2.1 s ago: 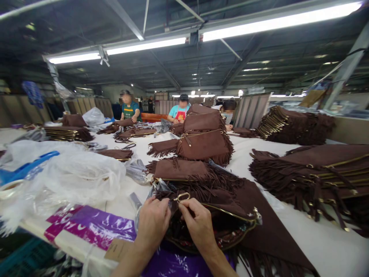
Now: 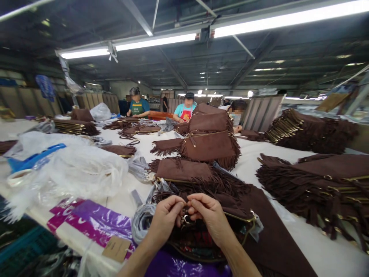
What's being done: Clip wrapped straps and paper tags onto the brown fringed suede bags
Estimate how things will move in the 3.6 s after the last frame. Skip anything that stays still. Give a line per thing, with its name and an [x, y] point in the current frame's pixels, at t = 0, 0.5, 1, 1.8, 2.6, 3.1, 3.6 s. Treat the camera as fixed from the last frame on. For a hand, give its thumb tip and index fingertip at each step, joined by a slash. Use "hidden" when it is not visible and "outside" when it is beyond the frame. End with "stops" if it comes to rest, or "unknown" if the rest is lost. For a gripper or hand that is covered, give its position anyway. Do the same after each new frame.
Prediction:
coiled plastic-wrapped strap: [144, 222] [144, 222] [144, 222] [144, 222] [144, 222] [146, 235] outside
left hand: [185, 202]/[186, 209] [183, 205]/[182, 209] [185, 206]/[181, 206] [184, 207]/[181, 207] [183, 207]/[180, 207] [137, 221]/[150, 212] [183, 252]/[191, 223]
right hand: [190, 200]/[187, 199] [188, 203]/[188, 206] [184, 205]/[184, 209] [184, 205]/[185, 209] [181, 207]/[182, 213] [188, 226]/[187, 232] outside/[207, 269]

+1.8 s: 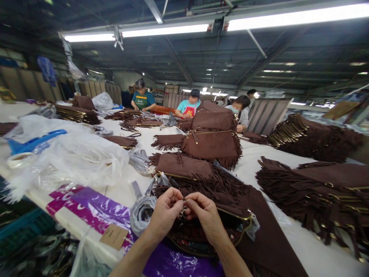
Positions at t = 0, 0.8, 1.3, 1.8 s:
coiled plastic-wrapped strap: [143, 215] [143, 215] [145, 225] outside
left hand: [184, 202]/[181, 202] [183, 201]/[179, 201] [136, 212]/[149, 203] [181, 244]/[190, 217]
right hand: [185, 200]/[184, 203] [181, 201]/[182, 207] [187, 221]/[186, 226] outside/[203, 262]

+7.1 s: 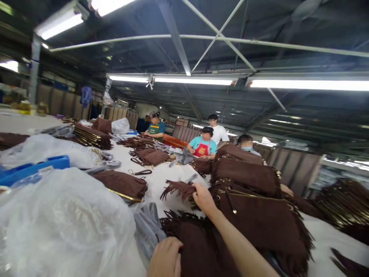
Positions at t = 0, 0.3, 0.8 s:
small brown fringed suede pouch: [183, 190] [246, 270] outside
right hand: [197, 193]/[192, 189] [296, 273]/[278, 256] outside

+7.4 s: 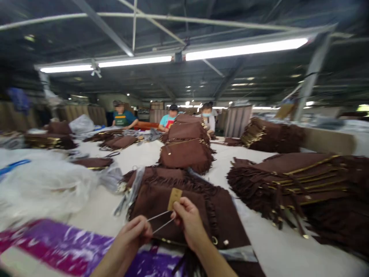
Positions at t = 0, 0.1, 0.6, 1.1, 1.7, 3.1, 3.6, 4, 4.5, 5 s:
plastic-wrapped wrist strap: [135, 187] [135, 187] [135, 187] [135, 187] [129, 192] [76, 223] outside outside outside outside
brown paper tag with string: [175, 199] [174, 200] [166, 224] outside [155, 275] [107, 265] [116, 259] [115, 260] [114, 262] [117, 263]
left hand: [149, 224]/[143, 237] [142, 223]/[138, 236] [131, 254]/[125, 268] [135, 250]/[134, 261] [127, 222]/[123, 225] [109, 219]/[107, 216] [98, 252]/[109, 246] [104, 231]/[112, 228] [103, 215]/[105, 218] [114, 224]/[118, 227]
right hand: [170, 204]/[172, 209] [172, 203]/[175, 207] [164, 227]/[167, 230] [128, 256]/[130, 258] [137, 250]/[141, 248] [113, 227]/[113, 234] [115, 233]/[111, 234] [120, 232]/[113, 238] [118, 225]/[120, 221] [119, 227]/[118, 226]

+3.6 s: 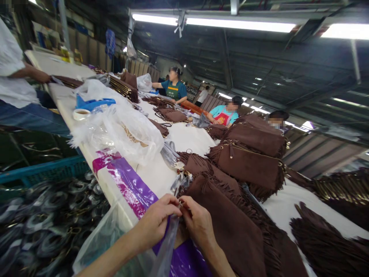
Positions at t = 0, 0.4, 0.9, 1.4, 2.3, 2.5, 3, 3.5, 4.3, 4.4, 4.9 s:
plastic-wrapped wrist strap: [167, 246] [174, 249] [167, 245] [157, 242] [184, 245] stops
brown paper tag with string: [182, 233] [182, 234] [181, 234] [180, 234] [186, 217] [186, 217] [187, 222] [188, 218] [193, 195] [192, 197] [189, 195]
left hand: [174, 219]/[185, 223] [172, 198]/[179, 201] [174, 184]/[176, 189] [177, 195]/[179, 200] [181, 194]/[182, 198] [182, 194]/[182, 199] [181, 192]/[178, 194] [184, 193]/[181, 197] [173, 182]/[175, 184] [175, 186]/[178, 186] [182, 197]/[180, 199]
right hand: [182, 207]/[177, 204] [185, 209]/[179, 209] [186, 202]/[185, 197] [184, 203]/[182, 201] [185, 191]/[182, 194] [186, 190]/[182, 195] [185, 193]/[186, 195] [184, 191]/[184, 191] [199, 197]/[195, 184] [196, 190]/[198, 186] [192, 188]/[197, 190]

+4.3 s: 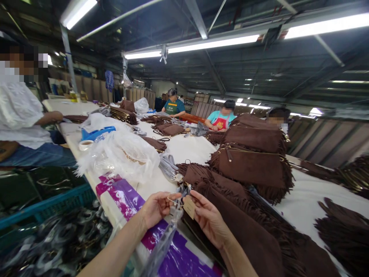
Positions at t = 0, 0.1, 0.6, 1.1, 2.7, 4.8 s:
brown paper tag with string: [190, 206] [189, 208] [186, 206] [188, 206] [149, 210] [149, 210]
left hand: [170, 195]/[173, 197] [171, 199]/[175, 199] [179, 210]/[178, 211] [184, 220]/[189, 222] [127, 176]/[137, 173] unknown
right hand: [195, 207]/[192, 195] [193, 200]/[196, 197] [190, 199]/[197, 201] [191, 202]/[197, 206] [154, 199]/[154, 206] unknown

